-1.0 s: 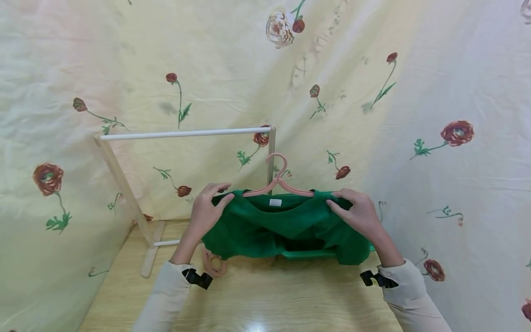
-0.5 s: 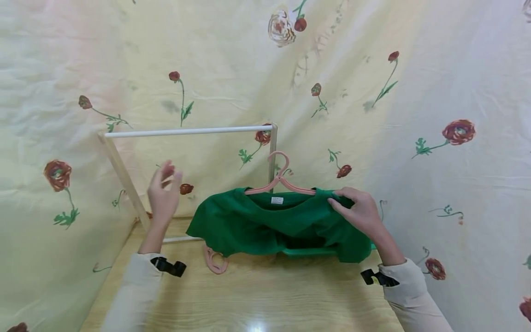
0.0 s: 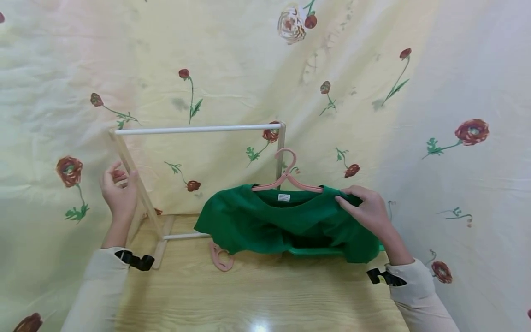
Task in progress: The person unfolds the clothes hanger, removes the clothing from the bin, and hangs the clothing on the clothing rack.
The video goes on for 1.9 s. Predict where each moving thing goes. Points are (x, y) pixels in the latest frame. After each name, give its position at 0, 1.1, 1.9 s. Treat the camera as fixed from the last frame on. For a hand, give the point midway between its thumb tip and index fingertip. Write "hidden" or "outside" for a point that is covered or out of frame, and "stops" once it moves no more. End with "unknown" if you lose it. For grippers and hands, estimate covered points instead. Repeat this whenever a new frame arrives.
green T-shirt: (286, 225) (286, 222) (299, 205)
pink folding hanger: (286, 175) (291, 171) (299, 141)
left hand: (135, 166) (145, 181) (145, 181)
right hand: (348, 197) (349, 194) (363, 166)

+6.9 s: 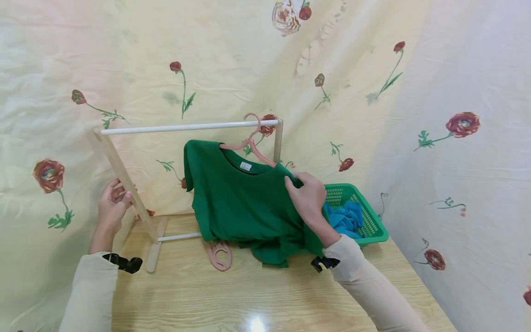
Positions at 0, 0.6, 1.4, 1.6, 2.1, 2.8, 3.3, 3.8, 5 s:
pink folding hanger: (250, 141) (241, 136) (233, 135) (234, 136) (233, 139) stops
right hand: (296, 175) (290, 167) (285, 160) (286, 160) (284, 161) (282, 164) (282, 168) (281, 171) (277, 168)

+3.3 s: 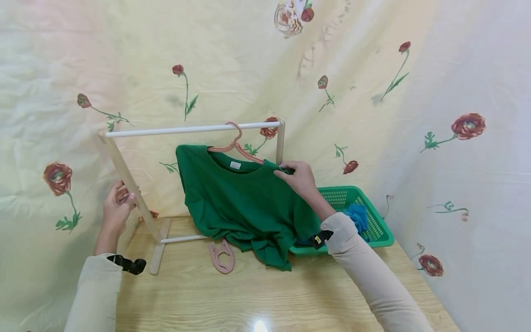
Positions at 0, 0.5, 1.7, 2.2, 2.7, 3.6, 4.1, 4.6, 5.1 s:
right hand: (284, 170) (284, 174) (279, 171) (279, 169) (279, 166) (254, 194) (239, 229) (237, 244) (233, 253)

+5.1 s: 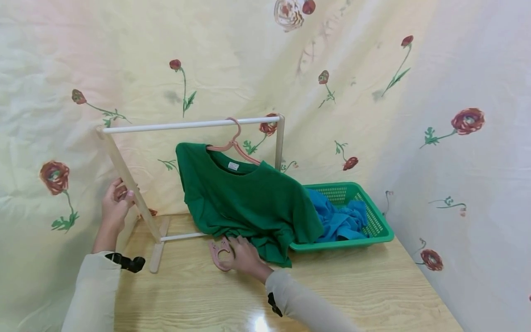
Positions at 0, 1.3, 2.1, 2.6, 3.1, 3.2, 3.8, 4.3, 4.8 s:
pink folding hanger: (222, 255) (216, 255) (214, 257) (216, 258) (221, 253) (220, 250) (221, 230) (224, 215) (228, 212)
left hand: (139, 183) (139, 183) (139, 183) (140, 182) (140, 182) (140, 182) (138, 183) (137, 182) (130, 173)
right hand: (233, 251) (229, 260) (226, 261) (229, 262) (231, 255) (231, 254) (230, 235) (232, 221) (236, 216)

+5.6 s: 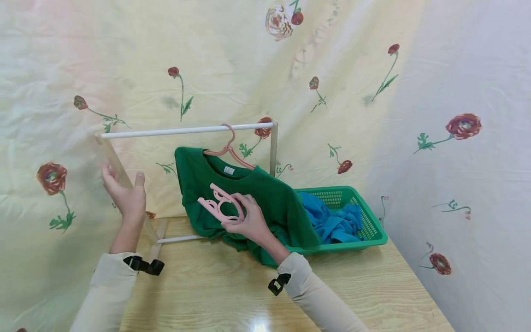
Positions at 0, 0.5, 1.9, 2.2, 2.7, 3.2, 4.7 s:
pink folding hanger: (224, 206) (231, 200) (258, 196) (256, 195) (253, 200) (256, 205) (258, 207)
left hand: (130, 166) (168, 172) (254, 200) (253, 198) (248, 195) (252, 195) (255, 200)
right hand: (234, 211) (241, 204) (268, 199) (267, 200) (270, 195) (273, 198) (276, 200)

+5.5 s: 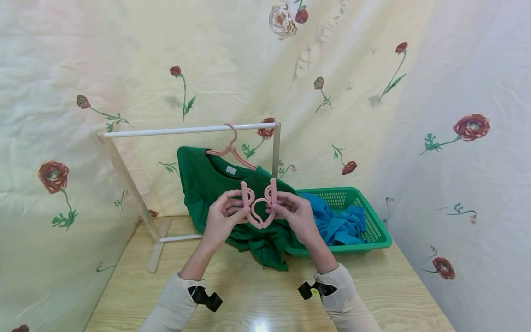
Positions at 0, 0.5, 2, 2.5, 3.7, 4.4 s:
pink folding hanger: (260, 207) (261, 209) (253, 206) (254, 202) (255, 191) (259, 182)
left hand: (256, 200) (251, 199) (237, 192) (236, 188) (231, 185) (239, 193)
right hand: (280, 200) (282, 197) (285, 193) (288, 193) (292, 191) (296, 188)

